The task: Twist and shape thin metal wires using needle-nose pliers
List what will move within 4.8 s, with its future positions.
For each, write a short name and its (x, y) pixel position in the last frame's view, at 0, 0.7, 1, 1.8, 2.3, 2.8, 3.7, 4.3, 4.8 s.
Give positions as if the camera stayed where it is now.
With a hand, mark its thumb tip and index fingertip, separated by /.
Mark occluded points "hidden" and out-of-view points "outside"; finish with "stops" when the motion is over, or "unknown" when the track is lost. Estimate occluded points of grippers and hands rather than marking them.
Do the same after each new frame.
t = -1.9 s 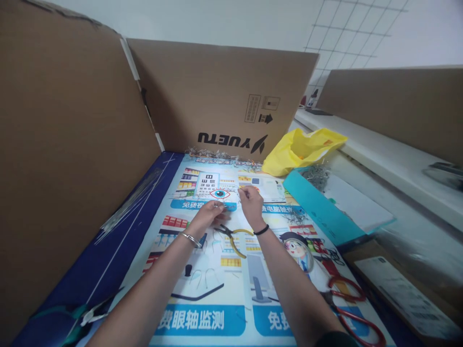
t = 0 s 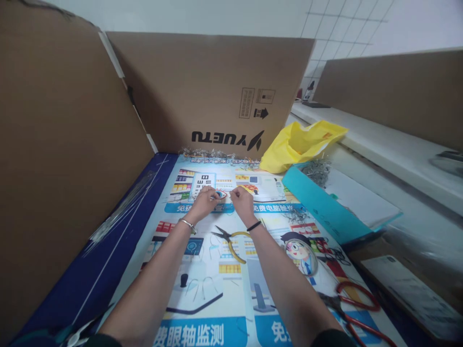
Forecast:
right hand: (233, 192)/(232, 197) (231, 191)/(231, 195) (230, 193)/(229, 197) (234, 195)/(233, 196) (229, 206)/(229, 203) (227, 203)/(226, 203) (227, 210)/(226, 192) stops

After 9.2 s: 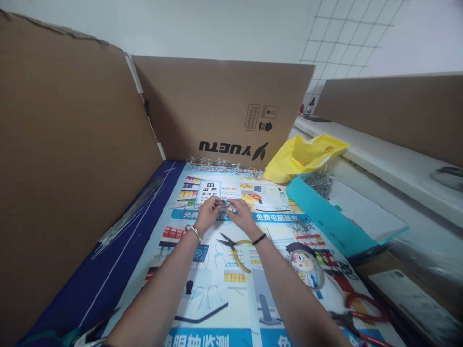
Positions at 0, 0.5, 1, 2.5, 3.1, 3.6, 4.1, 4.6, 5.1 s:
left hand: (219, 206)/(223, 203) (221, 206)/(223, 203) (222, 207)/(223, 206) (233, 221)/(230, 199) (232, 217)/(231, 200) (230, 214)/(228, 199) (229, 216)/(230, 203) stops
right hand: (229, 211)/(226, 201) (228, 207)/(224, 202) (228, 207)/(224, 203) (229, 203)/(225, 202) (228, 202)/(222, 201) (231, 202)/(228, 201) (229, 203)/(226, 202) (228, 206)/(224, 203) (228, 209)/(223, 202)

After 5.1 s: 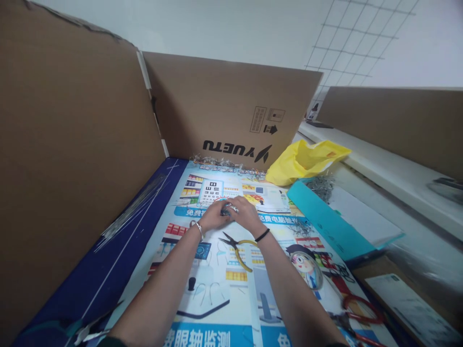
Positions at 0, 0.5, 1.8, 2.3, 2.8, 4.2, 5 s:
yellow-handled needle-nose pliers: (237, 244) (237, 244) (237, 244) (237, 244) (237, 244) (229, 260) (234, 270)
left hand: (231, 217)/(233, 205) (232, 218)/(233, 203) (230, 214)/(228, 197) (225, 209)/(225, 193) (190, 212)/(192, 208) (203, 260)/(193, 255) (198, 235)/(193, 235)
right hand: (231, 208)/(226, 201) (237, 211)/(234, 202) (242, 205)/(240, 202) (249, 202)/(244, 200) (235, 206)/(232, 207) (236, 277)/(225, 265) (242, 285)/(232, 267)

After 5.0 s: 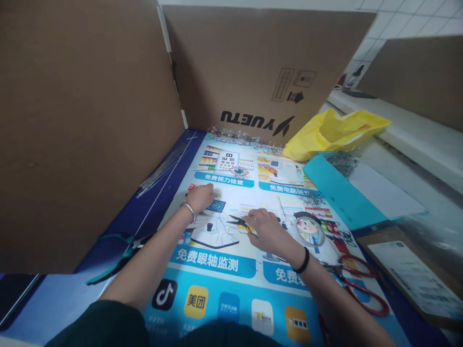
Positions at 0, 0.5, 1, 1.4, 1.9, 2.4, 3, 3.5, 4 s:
yellow-handled needle-nose pliers: (245, 224) (246, 219) (248, 216) (262, 207) (251, 216) (247, 220) stops
short thin silver wire piece: hidden (226, 214) (226, 210) (228, 207) (227, 203) (227, 212) (227, 213) (226, 214) (231, 215)
left hand: (216, 194)/(211, 194) (223, 215)/(221, 213) (221, 214)/(221, 215) (223, 211)/(225, 212) (225, 203)/(223, 207) (227, 202)/(223, 204) (226, 202)/(223, 204) (229, 203)/(225, 206) (234, 209)/(232, 210)
right hand: (251, 233)/(243, 220) (254, 227)/(245, 217) (249, 220)/(245, 214) (259, 212)/(256, 211) (248, 224)/(249, 214) (248, 224)/(248, 214) (251, 222)/(245, 215) (253, 222)/(244, 216) (255, 222)/(245, 217)

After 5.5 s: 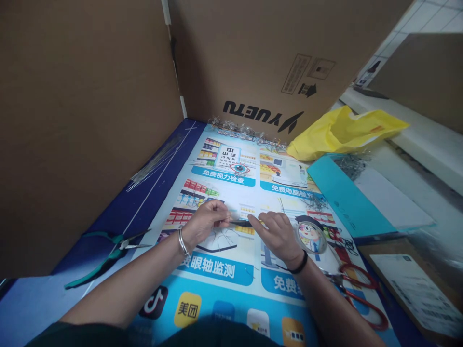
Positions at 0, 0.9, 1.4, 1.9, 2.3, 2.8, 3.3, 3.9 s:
short thin silver wire piece: (230, 219) (230, 220) (230, 219) (232, 219) (232, 215) (232, 213) (226, 206) (227, 206)
left hand: (233, 213)/(226, 212) (233, 213)/(223, 212) (233, 216)/(226, 214) (234, 218)/(228, 216) (233, 212)/(230, 209) (229, 209)/(231, 213) (225, 204)/(224, 210) (225, 202)/(223, 206)
right hand: (259, 224)/(250, 218) (256, 226)/(248, 220) (251, 227)/(247, 224) (250, 229)/(247, 226) (250, 228)/(248, 222) (251, 226)/(249, 221) (251, 225)/(250, 220) (242, 232)/(242, 236)

